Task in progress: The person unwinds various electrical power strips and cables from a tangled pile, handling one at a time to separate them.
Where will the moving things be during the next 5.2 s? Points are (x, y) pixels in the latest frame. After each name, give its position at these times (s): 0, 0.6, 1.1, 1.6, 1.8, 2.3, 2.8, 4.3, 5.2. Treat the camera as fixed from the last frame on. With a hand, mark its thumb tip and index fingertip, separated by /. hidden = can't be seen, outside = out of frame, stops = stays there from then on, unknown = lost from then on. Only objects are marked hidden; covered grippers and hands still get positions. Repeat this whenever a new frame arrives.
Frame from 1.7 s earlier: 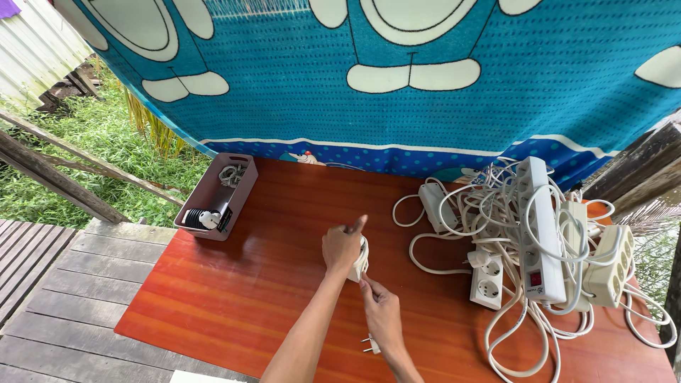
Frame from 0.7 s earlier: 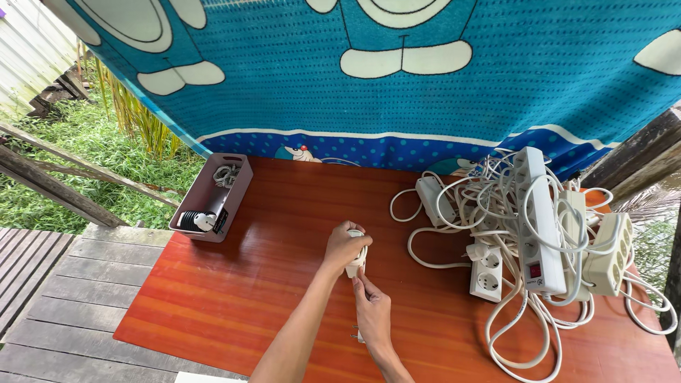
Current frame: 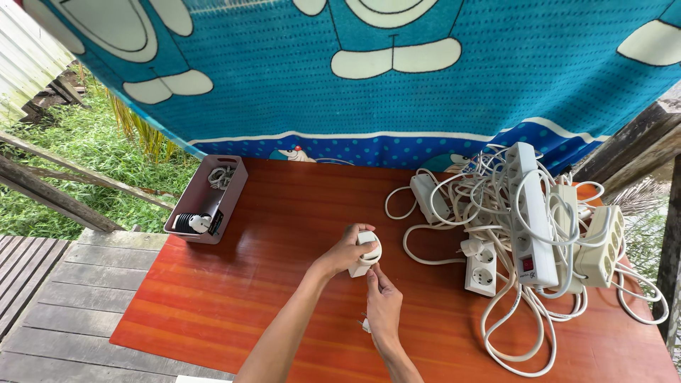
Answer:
white power strip with wrapped cord: (365, 253) (363, 250) (355, 262) (351, 257) (357, 261) (365, 261) (360, 260) (372, 274) (365, 249)
left hand: (375, 242)/(371, 229) (376, 241)/(365, 237) (365, 232)/(357, 239) (358, 266)/(352, 229) (374, 253)/(367, 240) (371, 232)/(362, 232) (366, 241)/(366, 232) (377, 223)/(368, 237) (375, 255)/(370, 224)
right hand: (370, 271)/(371, 262) (366, 269)/(375, 258) (362, 261)/(367, 250) (361, 267)/(361, 256) (365, 263)/(361, 260) (347, 262)/(356, 252) (352, 260)/(357, 249) (378, 258)/(366, 255) (360, 273)/(387, 241)

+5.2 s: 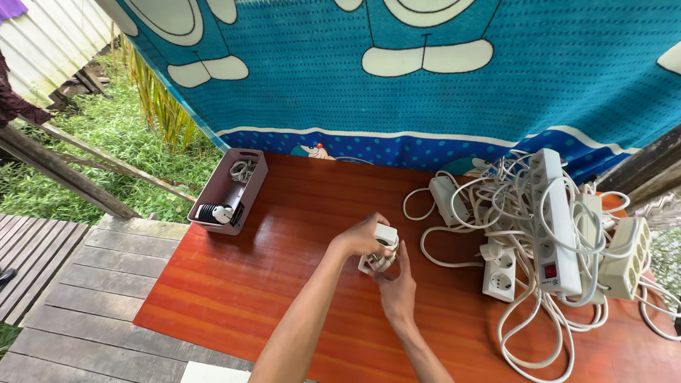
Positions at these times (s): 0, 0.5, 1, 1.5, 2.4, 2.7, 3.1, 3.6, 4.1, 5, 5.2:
white power strip with wrapped cord: (380, 249) (389, 237) (354, 205) (295, 167) (226, 155) (235, 170) (240, 171) (241, 174) (239, 172) (234, 174) (233, 178)
left hand: (389, 256)/(385, 225) (403, 262)/(378, 212) (370, 213)/(351, 185) (313, 174)/(317, 167) (261, 176)/(230, 151) (262, 199)/(245, 166) (251, 195)/(248, 172) (255, 199)/(249, 174) (255, 192)/(252, 178) (250, 207)/(243, 166) (236, 215)/(250, 168)
right hand: (374, 273)/(403, 242) (381, 266)/(400, 238) (361, 231)/(384, 200) (317, 196)/(333, 164) (265, 188)/(264, 164) (270, 201)/(270, 176) (273, 203)/(275, 181) (279, 206)/(274, 186) (278, 207)/(272, 183) stops

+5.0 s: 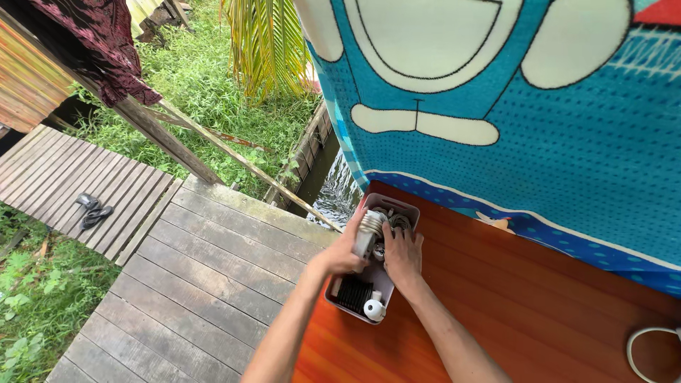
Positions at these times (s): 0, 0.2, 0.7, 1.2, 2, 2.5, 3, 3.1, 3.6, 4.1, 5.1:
white power strip with wrapped cord: (368, 233) (366, 238) (367, 235) (369, 231) (370, 248) (370, 248) (370, 248) (370, 248) (370, 248) (370, 225) (373, 233)
left hand: (367, 264)/(364, 205) (348, 270)/(372, 208) (352, 269)/(375, 215) (373, 248)/(372, 210) (410, 247)/(408, 221) (477, 263)/(478, 229) (637, 320)/(610, 261) (670, 354)/(634, 279) (408, 242)/(405, 217) (366, 237)/(375, 208) (362, 246)/(365, 209)
right hand: (388, 259)/(387, 224) (389, 254)/(387, 221) (391, 251)/(388, 224) (379, 254)/(390, 212) (420, 240)/(410, 222) (507, 267)/(483, 237) (657, 304)/(602, 256) (663, 309)/(612, 254) (439, 233)/(429, 224) (382, 231)/(379, 232) (376, 249)/(384, 236)

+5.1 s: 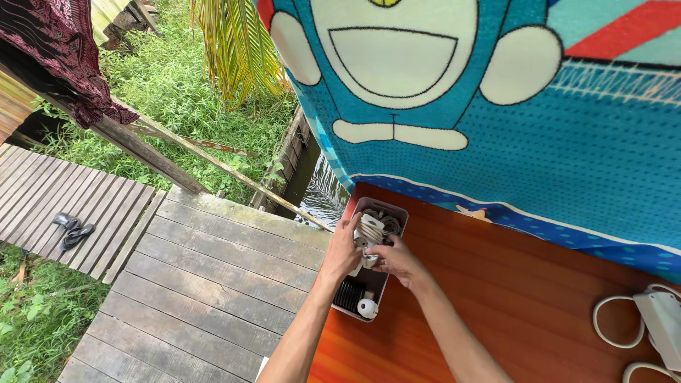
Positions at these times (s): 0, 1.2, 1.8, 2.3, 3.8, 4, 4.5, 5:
left hand: (357, 249)/(357, 214) (362, 248)/(347, 223) (372, 272)/(345, 221) (363, 270)/(340, 217) (376, 233)/(361, 217) (390, 261)/(367, 216) (362, 251)/(357, 228) (354, 258)/(355, 241)
right hand: (371, 251)/(377, 238) (360, 248)/(377, 229) (361, 239)/(383, 225) (384, 220)/(378, 224) (398, 218)/(389, 227) (399, 222)/(395, 229) (386, 231)/(380, 233) (376, 233)/(373, 236)

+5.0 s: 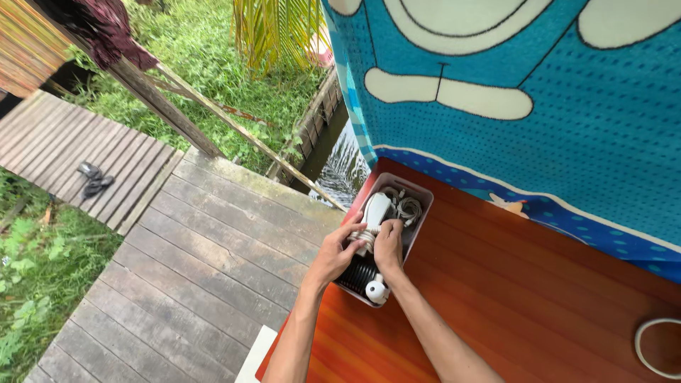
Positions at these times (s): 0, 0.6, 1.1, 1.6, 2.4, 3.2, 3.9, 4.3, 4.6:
white power strip with wrapped cord: (369, 221) (370, 223) (367, 222) (372, 222) (375, 238) stops
white two-socket power strip with red switch: outside outside outside outside outside outside outside (647, 320) (624, 314)
left hand: (363, 243)/(366, 225) (371, 247)/(362, 231) (370, 245)/(355, 205) (376, 243)/(370, 216) (439, 248)/(453, 220) (657, 351)/(633, 307) (672, 366)/(666, 343) (609, 333)/(655, 314) (615, 341)/(635, 320)
right hand: (389, 220)/(385, 223) (379, 224)/(386, 208) (375, 225)/(394, 198) (395, 214)/(396, 205) (468, 250)/(460, 225) (662, 326)/(630, 285) outside/(618, 379) outside outside

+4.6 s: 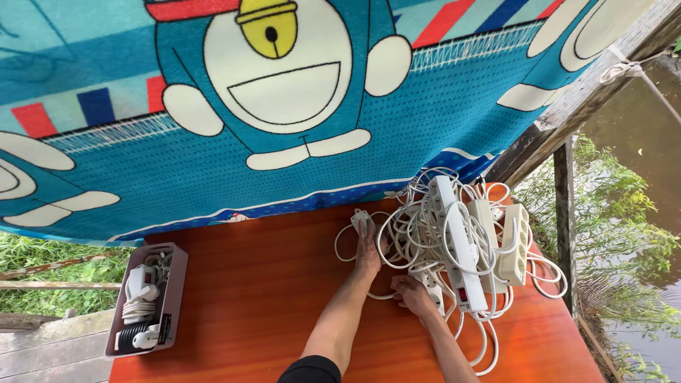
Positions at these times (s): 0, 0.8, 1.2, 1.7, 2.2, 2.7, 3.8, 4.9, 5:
white two-socket power strip with red switch: (366, 230) (332, 279) (308, 276) (347, 291) (323, 284) (329, 270) (266, 259) (318, 280) (321, 281)
left hand: (377, 248)/(381, 228) (352, 272)/(334, 260) (317, 271)/(314, 252) (306, 322)/(291, 281) (347, 303)/(328, 246) (365, 284)/(346, 246) (255, 242)/(270, 235) (330, 315)/(341, 275) (337, 313)/(351, 267)
right hand: (395, 281)/(391, 279) (358, 296)/(363, 293) (324, 296)/(334, 270) (364, 317)/(382, 275) (357, 298)/(360, 250) (377, 259)/(369, 259) (298, 293)/(303, 253) (324, 303)/(326, 270) (327, 302)/(328, 274)

